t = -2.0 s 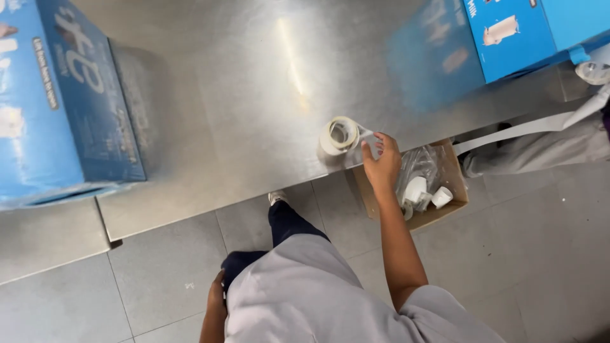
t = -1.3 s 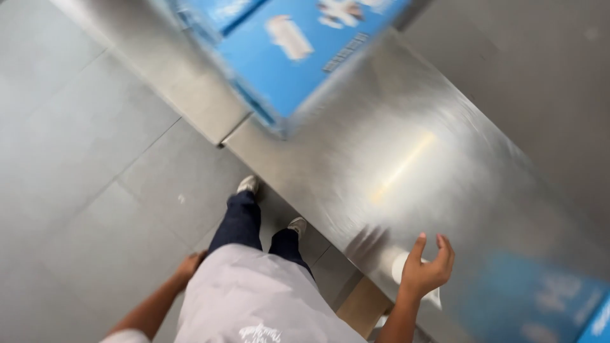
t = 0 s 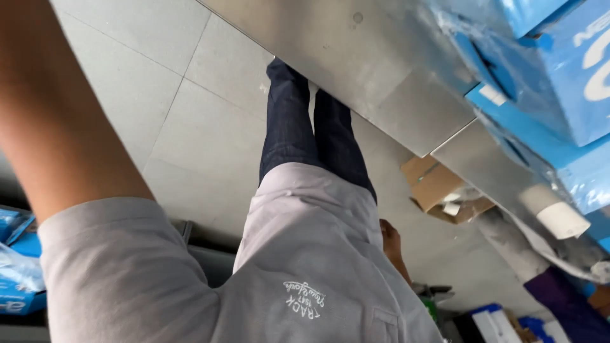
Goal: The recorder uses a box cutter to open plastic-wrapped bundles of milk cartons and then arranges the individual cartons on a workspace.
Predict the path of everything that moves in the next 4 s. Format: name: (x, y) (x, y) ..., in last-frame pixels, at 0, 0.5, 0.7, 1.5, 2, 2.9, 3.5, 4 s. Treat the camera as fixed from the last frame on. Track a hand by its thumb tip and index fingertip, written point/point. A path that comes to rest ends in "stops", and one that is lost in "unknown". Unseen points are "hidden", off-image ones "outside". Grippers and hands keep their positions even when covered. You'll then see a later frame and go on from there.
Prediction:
yellow box cutter: hidden hidden (241, 152) (399, 295) (459, 282) (561, 189) (597, 132) (601, 138)
right hand: (380, 227)/(376, 222) (375, 215)/(376, 213) (358, 221)/(362, 212) (385, 315)/(383, 279) (451, 296)/(449, 268) (562, 205)/(519, 190) (605, 143)/(549, 138) (607, 146)/(546, 147)

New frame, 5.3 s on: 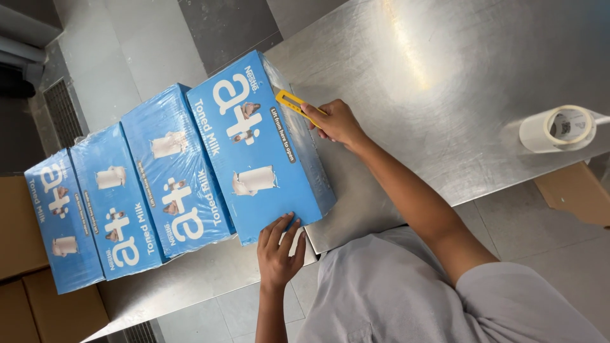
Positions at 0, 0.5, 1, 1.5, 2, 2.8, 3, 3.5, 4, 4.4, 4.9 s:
yellow box cutter: (299, 107) (353, 155) (404, 193) (402, 180) (409, 198) (404, 187) (378, 179) (365, 171) (362, 172) (365, 180) (367, 184)
clear plastic wrap: (257, 148) (257, 148) (257, 148) (257, 148) (257, 148) (274, 121) (283, 120) (300, 125) (291, 127) (289, 125) (284, 130)
left hand: (301, 232)/(297, 220) (290, 227)/(289, 220) (299, 217)/(301, 209) (321, 221)/(322, 212) (312, 202)/(298, 189) (314, 171)/(309, 169) (319, 170)/(315, 174) (322, 170)/(326, 169) (320, 171)/(323, 170) (319, 173)/(322, 175) (317, 177)/(320, 180)
right hand: (303, 106)/(309, 127) (360, 154)/(369, 177) (410, 192)/(416, 215) (410, 182)/(414, 205) (419, 196)/(412, 212) (408, 197)/(397, 190) (388, 195)/(386, 182) (375, 184)/(374, 171) (370, 187)/(372, 172) (371, 192)/(374, 180) (375, 193)/(377, 185)

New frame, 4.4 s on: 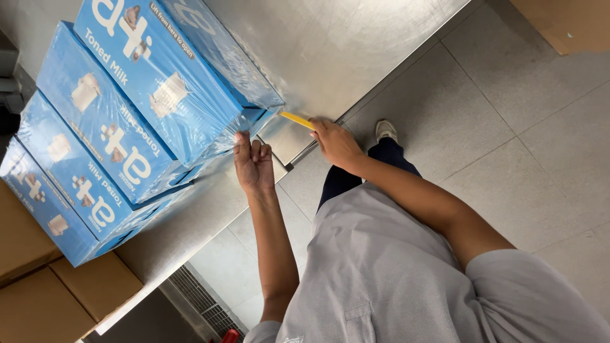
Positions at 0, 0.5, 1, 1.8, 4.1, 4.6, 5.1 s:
yellow box cutter: (300, 121) (303, 125) (309, 123) (345, 108) outside outside outside
blue toned milk carton: (173, 69) (173, 69) (173, 69) (173, 69) (241, 21) outside (230, 50)
clear plastic wrap: (195, 91) (197, 93) (208, 92) (184, 112) (173, 105) stops
left hand: (236, 136)/(240, 136) (239, 139)/(244, 141) (248, 140)/(252, 141) (179, 159)/(187, 163) unknown
right hand: (311, 131)/(312, 117) (314, 132)/(317, 121) (316, 137)/(320, 135) (352, 117)/(356, 119) outside outside outside

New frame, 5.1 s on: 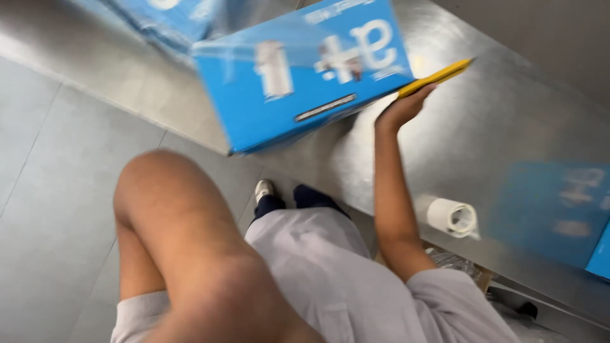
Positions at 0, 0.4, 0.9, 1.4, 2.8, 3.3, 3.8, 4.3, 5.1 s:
yellow box cutter: (435, 78) (401, 109) (390, 120) (390, 124) (410, 143) (401, 148) (373, 134) (374, 133) (383, 144)
blue toned milk carton: (305, 74) (286, 60) (325, 38) (342, 45) (324, 56) (309, 71) (322, 76) (323, 75) (328, 72)
clear plastic wrap: (267, 52) (267, 52) (244, 32) (247, 36) outside (295, 3) (313, 14) (317, 14) (327, 12)
left hand: (256, 207)/(231, 162) (372, 101)/(383, 82) (354, 92)/(366, 82) (356, 97)/(356, 96) outside (368, 80)/(348, 74) (368, 83)/(361, 80) (369, 83)/(361, 79) (373, 82)/(366, 77)
right hand: (434, 89)/(416, 77) (409, 118)/(390, 101) (398, 127)/(381, 127) (399, 127)/(384, 144) (416, 145)/(404, 163) (406, 149)/(397, 173) (383, 136)/(370, 155) (383, 134)/(371, 154) (392, 150)/(381, 170)

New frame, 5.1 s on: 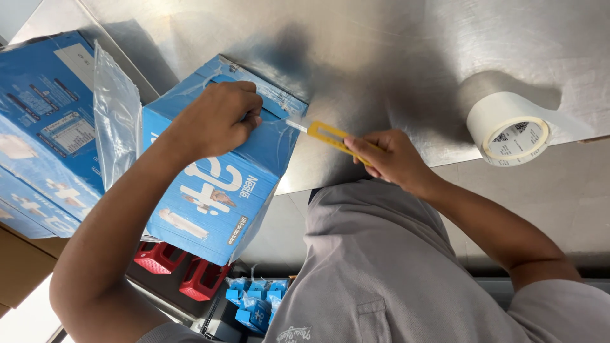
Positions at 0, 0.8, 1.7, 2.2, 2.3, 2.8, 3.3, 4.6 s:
yellow box cutter: (336, 140) (325, 166) (336, 163) (360, 122) (342, 108) (256, 71) (249, 49) (244, 45)
clear plastic wrap: (152, 116) (155, 117) (140, 87) (125, 115) (120, 133) (149, 87) (152, 86) (149, 82)
left hand: (255, 120)/(246, 123) (255, 117)/(246, 119) outside (96, 19)/outside (150, 73)/(128, 16) (137, 44)/(137, 39) (139, 39)/(137, 34) (118, 33)/(116, 30)
right hand: (349, 145)/(356, 168) (339, 163)/(348, 188) (352, 163)/(351, 190) (370, 131)/(350, 131) (356, 121)/(342, 120) (283, 74)/(266, 58) (266, 53)/(250, 37) (262, 49)/(253, 31)

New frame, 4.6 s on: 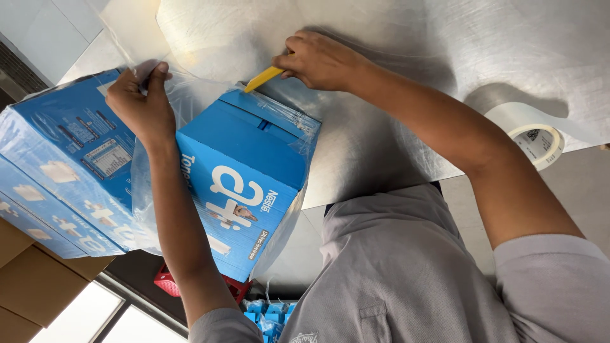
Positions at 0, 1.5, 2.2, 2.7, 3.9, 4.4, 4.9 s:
yellow box cutter: (267, 75) (301, 75) (367, 142) outside (170, 281) (167, 291) (163, 304)
blue toned milk carton: (243, 181) (243, 181) (243, 181) (243, 181) (327, 145) (281, 141) (247, 162)
clear plastic wrap: (183, 105) (191, 110) (159, 283) (159, 283) (159, 283) (159, 283) (238, 185)
left hand: (162, 64)/(160, 62) (135, 67)/(136, 66) (152, 64)/(126, 56) (259, 310)/(226, 285) (190, 235)/(180, 243) (312, 250)/(291, 233) (267, 258)/(260, 257)
right hand: (282, 79)/(275, 64) (300, 78)/(305, 58) (389, 98)/(369, 83) (245, 281)/(233, 256) (314, 250)/(314, 238) (360, 210)/(355, 173) (373, 172)/(377, 168)

